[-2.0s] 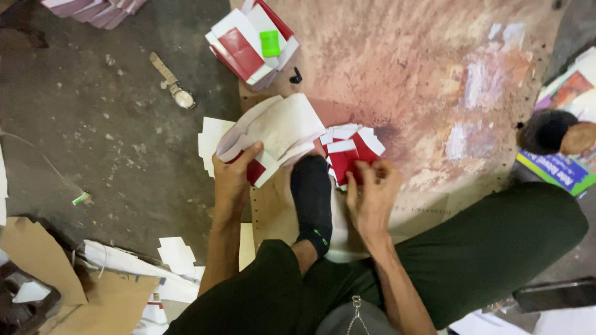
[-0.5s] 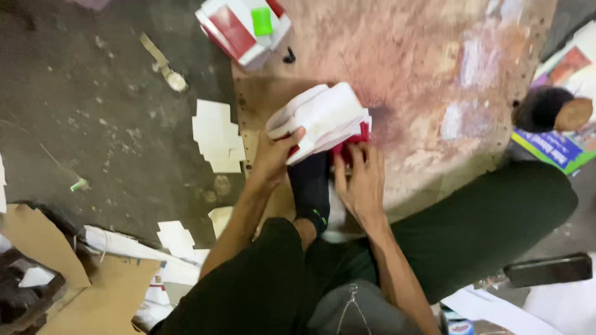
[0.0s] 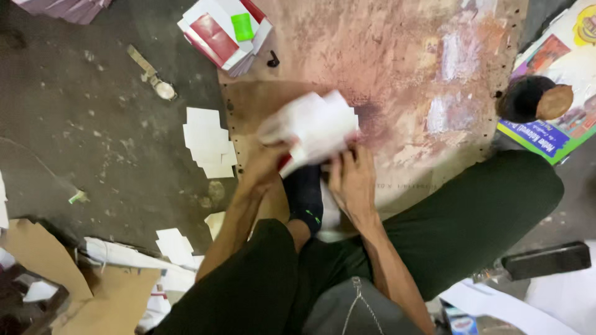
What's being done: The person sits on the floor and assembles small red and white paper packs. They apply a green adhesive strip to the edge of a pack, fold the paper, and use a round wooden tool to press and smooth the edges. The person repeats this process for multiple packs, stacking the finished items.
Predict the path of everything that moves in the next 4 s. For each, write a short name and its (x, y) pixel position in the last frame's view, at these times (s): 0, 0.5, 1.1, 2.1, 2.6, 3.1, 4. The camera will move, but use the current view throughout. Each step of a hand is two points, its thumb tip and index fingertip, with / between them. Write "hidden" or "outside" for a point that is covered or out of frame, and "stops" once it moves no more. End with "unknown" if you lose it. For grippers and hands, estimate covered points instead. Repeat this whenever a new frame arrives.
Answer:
bunch of white and red paper blanks: (312, 128) (319, 147) (315, 143) (313, 125) (321, 136) (320, 143) (313, 148)
left hand: (312, 175)/(303, 155) (303, 163)/(298, 149) (310, 158)/(300, 142) (301, 152)/(293, 136) (308, 158)/(306, 147) (304, 152)/(304, 141) (293, 148)/(288, 137)
right hand: (346, 173)/(345, 162) (341, 173)/(342, 159) (342, 161)/(345, 148) (343, 173)/(345, 157) (341, 168)/(343, 155) (338, 161)/(342, 147) (342, 170)/(351, 158)

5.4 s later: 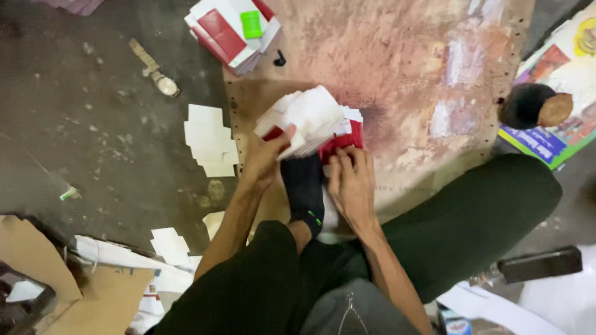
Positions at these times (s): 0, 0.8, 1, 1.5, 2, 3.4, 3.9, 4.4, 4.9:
bunch of white and red paper blanks: (303, 121) (309, 147) (305, 145) (302, 139) (300, 145) (308, 135) (275, 122) (273, 128) (269, 126)
single red and white paper blank: hidden hidden hidden hidden hidden hidden (304, 122) (305, 123) (321, 105)
red paper blank with gold print: hidden (308, 191) (305, 189) (317, 176) (331, 159) hidden hidden hidden hidden
left hand: (297, 146)/(293, 132) (295, 143)/(285, 139) (293, 141)/(284, 129) (294, 148)/(283, 136) (295, 150)/(285, 144) (312, 148)/(299, 133) (280, 141)/(278, 126) (265, 137)/(266, 127) (257, 145)/(257, 145)
right hand: (341, 178)/(345, 167) (341, 180)/(358, 162) (319, 195)/(336, 173) (352, 189)/(344, 181) (354, 168)/(360, 158) (334, 169)/(340, 152) (347, 169)/(341, 141) (305, 143)/(337, 114) (351, 123)/(357, 113)

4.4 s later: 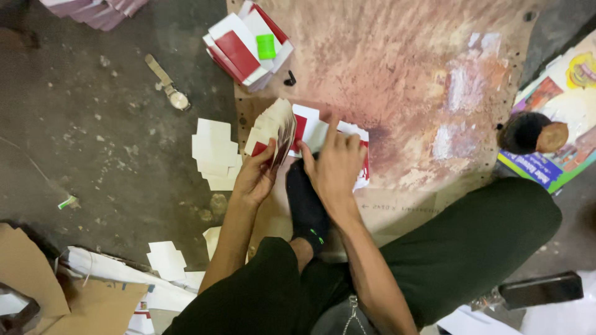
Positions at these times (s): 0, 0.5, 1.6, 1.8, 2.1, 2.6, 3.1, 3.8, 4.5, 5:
bunch of white and red paper blanks: (273, 132) (270, 130) (312, 145) (311, 149) (314, 164) (311, 129) (313, 134) (324, 156) (308, 138) (319, 152)
single red and white paper blank: (307, 128) (326, 111) hidden hidden hidden hidden hidden hidden hidden hidden
left hand: (265, 141)/(266, 131) (257, 149)/(257, 149) (296, 151)/(285, 143) (299, 150)/(287, 143) (308, 140)/(299, 136) (308, 147)/(307, 140) (305, 146)/(300, 138) (321, 150)/(309, 140) (311, 145)/(302, 140) (312, 151)/(300, 143)
right hand: (307, 148)/(340, 120) (355, 130)/(361, 120) (379, 224)/(379, 202) (353, 191)/(374, 165) (337, 182)/(340, 159) (338, 186)/(347, 169) (337, 188)/(346, 169) (344, 174)/(350, 156) (335, 186)/(348, 168) (343, 176)/(349, 168)

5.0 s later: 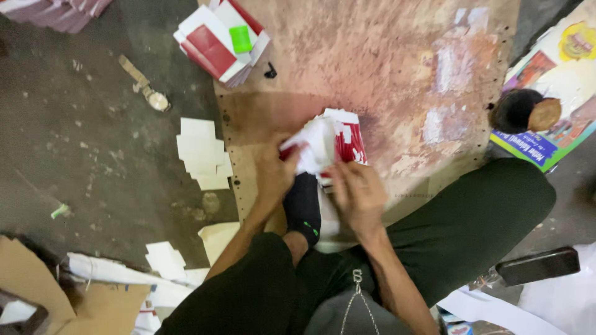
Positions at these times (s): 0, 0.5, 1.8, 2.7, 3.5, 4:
bunch of white and red paper blanks: (310, 147) (320, 163) hidden hidden hidden hidden
stack of folded red paper packs: (346, 141) (346, 141) (346, 141) (346, 141) (319, 168) (322, 148)
left hand: (303, 147)/(291, 138) (313, 153)/(301, 148) (309, 151)/(310, 127) (330, 170)/(333, 138) (306, 149)/(303, 114) (311, 156)/(317, 145)
right hand: (335, 171)/(340, 163) (351, 165)/(361, 161) (332, 178)/(331, 164) (327, 133)/(337, 94) (325, 172)/(348, 135) (332, 160)/(348, 127)

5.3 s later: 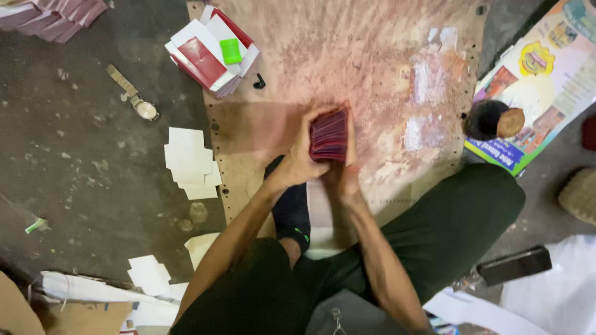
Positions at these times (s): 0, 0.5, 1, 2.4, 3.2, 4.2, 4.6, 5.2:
stack of folded red paper packs: (329, 136) (325, 122) (321, 162) (316, 126) (318, 141) (314, 151) (314, 153) (307, 154)
left hand: (338, 157)/(329, 101) (318, 145)/(321, 120) (321, 156)/(315, 129) (324, 156)/(300, 108) (324, 160)/(308, 118) (314, 162)/(301, 129) (306, 148)/(301, 125) (301, 149)/(302, 134)
right hand: (383, 153)/(361, 103) (311, 168)/(348, 126) (340, 127)/(346, 107) (322, 166)/(365, 139) (328, 159)/(379, 123) (313, 171)/(358, 131) (317, 158)/(349, 119) (317, 173)/(323, 136)

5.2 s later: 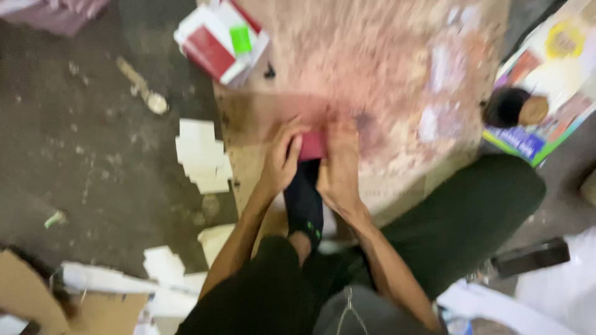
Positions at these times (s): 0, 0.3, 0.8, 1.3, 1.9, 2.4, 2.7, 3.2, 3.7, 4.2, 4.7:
stack of folded red paper packs: (313, 145) (321, 149) (312, 145) (320, 144) (325, 134) (315, 155) (312, 161) (310, 151) (326, 106) (340, 100) (370, 93)
left hand: (308, 141)/(309, 126) (321, 153)/(312, 126) (308, 144)/(311, 137) (313, 153)/(312, 136) (311, 152)/(308, 134) (314, 145)/(318, 128) (317, 144)/(323, 131) (317, 145)/(325, 132) (299, 129)/(306, 102) (304, 120)/(317, 93) (354, 100)/(358, 88)
right hand: (325, 166)/(330, 127) (325, 157)/(349, 120) (325, 162)/(324, 134) (332, 157)/(334, 124) (332, 138)/(355, 111) (330, 147)/(334, 126) (329, 141)/(334, 121) (331, 139)/(331, 119) (336, 125)/(373, 91) (370, 89)/(387, 55) (355, 108)/(387, 75)

